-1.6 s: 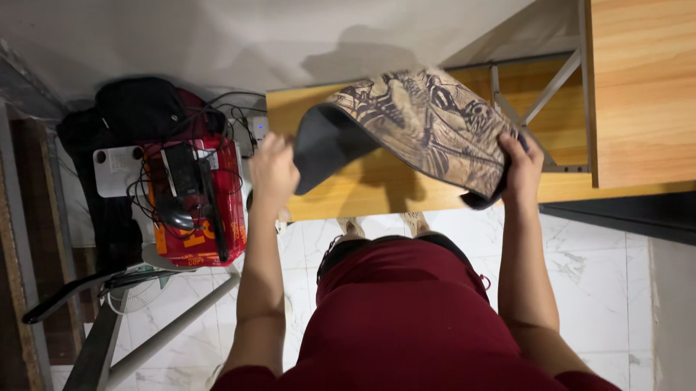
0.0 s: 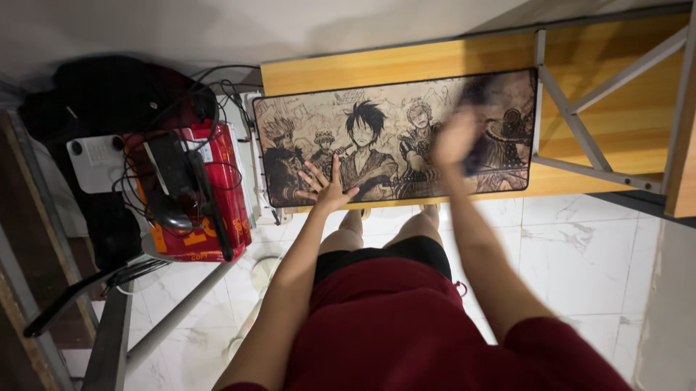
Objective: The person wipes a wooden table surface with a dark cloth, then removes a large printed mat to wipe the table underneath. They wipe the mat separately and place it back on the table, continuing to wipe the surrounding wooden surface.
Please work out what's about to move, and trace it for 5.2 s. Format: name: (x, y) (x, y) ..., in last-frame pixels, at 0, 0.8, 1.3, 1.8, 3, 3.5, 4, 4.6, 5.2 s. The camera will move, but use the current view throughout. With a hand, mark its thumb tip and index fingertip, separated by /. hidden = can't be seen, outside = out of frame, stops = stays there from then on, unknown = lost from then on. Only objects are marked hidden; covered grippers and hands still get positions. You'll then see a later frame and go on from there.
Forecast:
dark blue cloth: (472, 128) (383, 181) (458, 169) (447, 178) (289, 161) (323, 146) (494, 152) (477, 101) (461, 130)
left hand: (361, 193)/(335, 159) (360, 195)/(332, 160) (357, 191)/(330, 157) (426, 192)/(418, 184) (351, 230)/(337, 205) (352, 230)/(337, 201) (367, 217)/(347, 190) (412, 187)/(390, 153) (416, 196)/(389, 160)
right hand: (438, 127)/(444, 108) (387, 191)/(375, 172) (495, 166)/(477, 152) (476, 160)/(453, 149) (296, 180)/(276, 171) (324, 165)/(312, 148) (481, 149)/(508, 129) (467, 103)/(489, 77) (447, 132)/(451, 108)

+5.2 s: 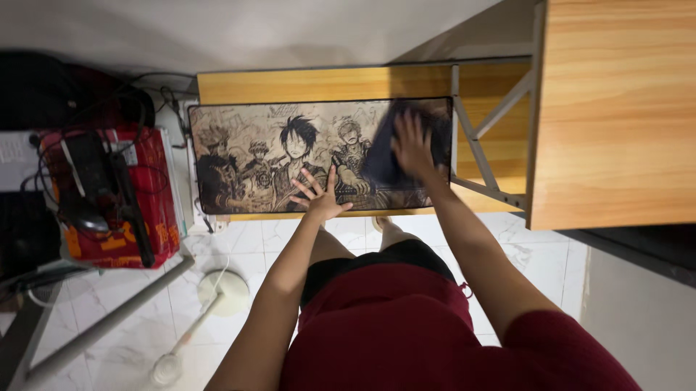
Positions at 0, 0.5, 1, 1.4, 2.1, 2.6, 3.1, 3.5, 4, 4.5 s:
large anime-printed desk mat: (322, 155) (322, 155) (322, 155) (322, 155) (322, 155) (291, 155) (318, 144) (269, 140) stops
dark blue cloth: (405, 144) (393, 183) (307, 126) (362, 128) (396, 192) (384, 188) (421, 190) (262, 190) (203, 154) (252, 182)
left hand: (353, 206)/(331, 167) (354, 209)/(320, 167) (295, 205)/(280, 177) (281, 212)/(273, 180) (246, 216)/(239, 183) (254, 205)/(237, 184) (285, 197)/(275, 176) (233, 211)/(218, 194) (241, 224)/(227, 200) (236, 222)/(222, 200)
right hand: (391, 146)/(397, 122) (385, 192)/(378, 175) (289, 139)/(294, 112) (344, 113)/(371, 101) (403, 179)/(426, 183) (398, 173)/(419, 167) (431, 191)/(444, 161) (272, 194)/(274, 165) (202, 159)/(193, 128) (264, 194)/(241, 181)

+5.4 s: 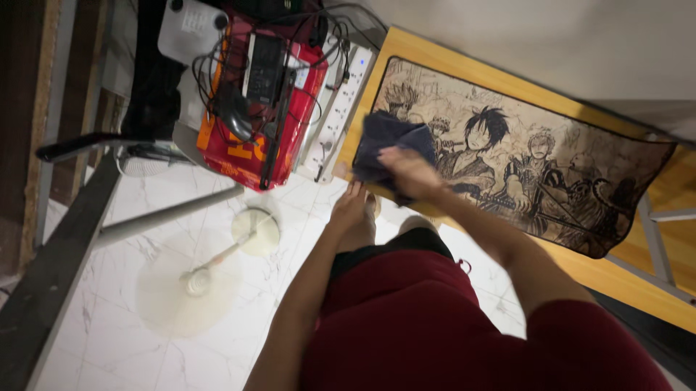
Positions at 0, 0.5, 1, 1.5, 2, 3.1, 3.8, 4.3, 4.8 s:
large anime-printed desk mat: (507, 154) (507, 154) (526, 129) (507, 122) (511, 129) (515, 128) (518, 144) (596, 187) (551, 171)
dark blue cloth: (394, 154) (412, 137) (542, 171) (564, 186) (586, 210) (550, 246) (551, 271) (622, 163) (610, 170)
left hand: (367, 204)/(364, 181) (364, 195)/(375, 168) (384, 115)/(376, 97) (384, 101)/(372, 95) (374, 99)/(370, 91) (368, 111)/(359, 107) (419, 84)/(412, 79) (502, 174)/(509, 156) (447, 160)/(445, 158)
right hand: (401, 171)/(389, 151) (409, 159)/(412, 133) (552, 191)/(571, 170) (595, 191)/(605, 189) (612, 215)/(617, 212) (586, 230)/(582, 235) (543, 231)/(554, 239) (559, 153)/(566, 139) (630, 138)/(645, 133)

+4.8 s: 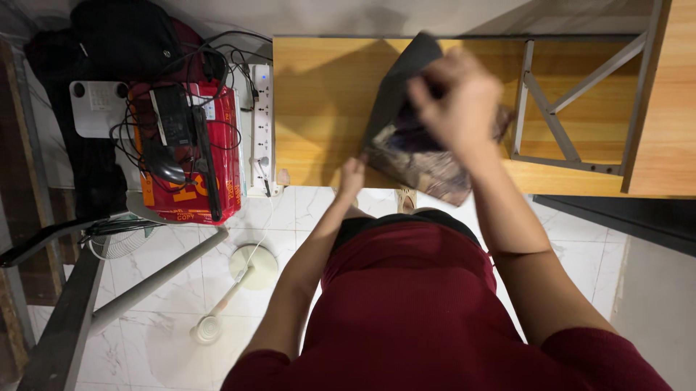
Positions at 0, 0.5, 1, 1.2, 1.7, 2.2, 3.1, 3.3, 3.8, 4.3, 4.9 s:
large anime-printed desk mat: (426, 130) (425, 156) (370, 136) (368, 133) (365, 130) (369, 137) (380, 143) stops
dark blue cloth: (422, 122) (500, 202) (471, 138) (456, 183) (454, 192) (462, 204) (504, 201) (514, 192) (435, 147) (380, 179) (310, 166)
left hand: (361, 154)/(364, 151) (297, 143)/(308, 139) (343, 140)/(348, 116) (321, 179)/(310, 158) (277, 166)/(272, 169) (279, 177)/(283, 186) (364, 181)/(359, 171) (408, 179)/(409, 152) (337, 202)/(315, 188) (337, 218)/(322, 195) (301, 227)/(294, 202)
right hand: (419, 86)/(428, 76) (523, 152)/(518, 161) (471, 132)/(489, 118) (459, 165)/(471, 162) (467, 169)/(471, 177) (477, 185)/(492, 187) (513, 173)/(533, 170) (511, 175)/(533, 166) (435, 166)/(446, 136) (390, 195)/(373, 177) (319, 181)/(301, 161)

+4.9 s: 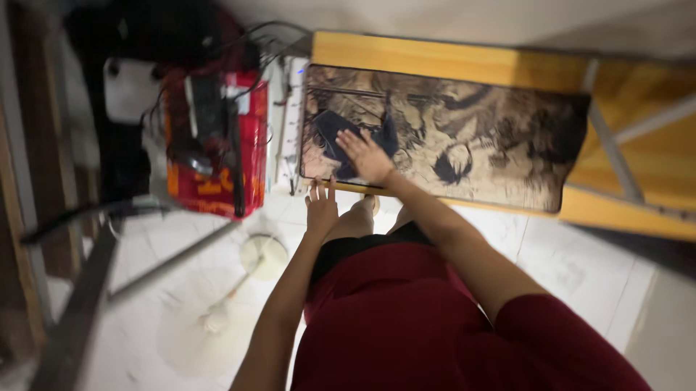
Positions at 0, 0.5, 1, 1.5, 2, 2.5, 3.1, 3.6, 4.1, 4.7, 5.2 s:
dark blue cloth: (353, 141) (462, 144) (567, 211) (614, 194) (663, 186) outside outside outside outside outside outside
left hand: (334, 205)/(331, 178) (331, 205)/(330, 176) (428, 201)/(436, 181) (553, 228)/(566, 209) (591, 232)/(602, 218) (545, 129)/(530, 127) (563, 60)/(536, 58) (560, 55)/(541, 60) (579, 53)/(558, 26) (600, 59)/(586, 24) (603, 69)/(598, 33)
right hand: (361, 158)/(345, 135) (442, 162)/(445, 139) (554, 223)/(560, 204) (614, 195)/(615, 173) (641, 180)/(649, 160) outside outside outside outside outside (677, 23)/outside

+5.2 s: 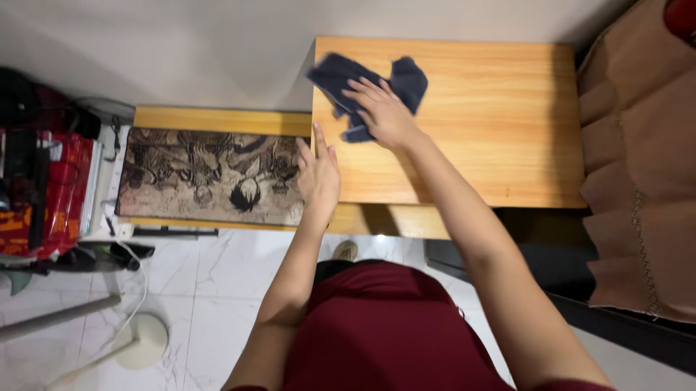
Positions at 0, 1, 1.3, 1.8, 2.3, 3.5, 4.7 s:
dark blue cloth: (368, 92) (563, 61) (394, 137) (450, 169) (572, 128) (328, 84) (338, 133)
left hand: (333, 146)/(314, 122) (349, 142)/(319, 117) (347, 143)/(323, 118) (348, 144)/(331, 118) (342, 145)/(321, 123) (302, 144)/(312, 147) (293, 147)/(304, 150)
right hand: (371, 110)/(359, 88) (525, 63)/(556, 42) (388, 163)/(390, 131) (421, 189)/(430, 156) (526, 138)/(553, 109) (318, 113)/(298, 90) (340, 162)/(331, 133)

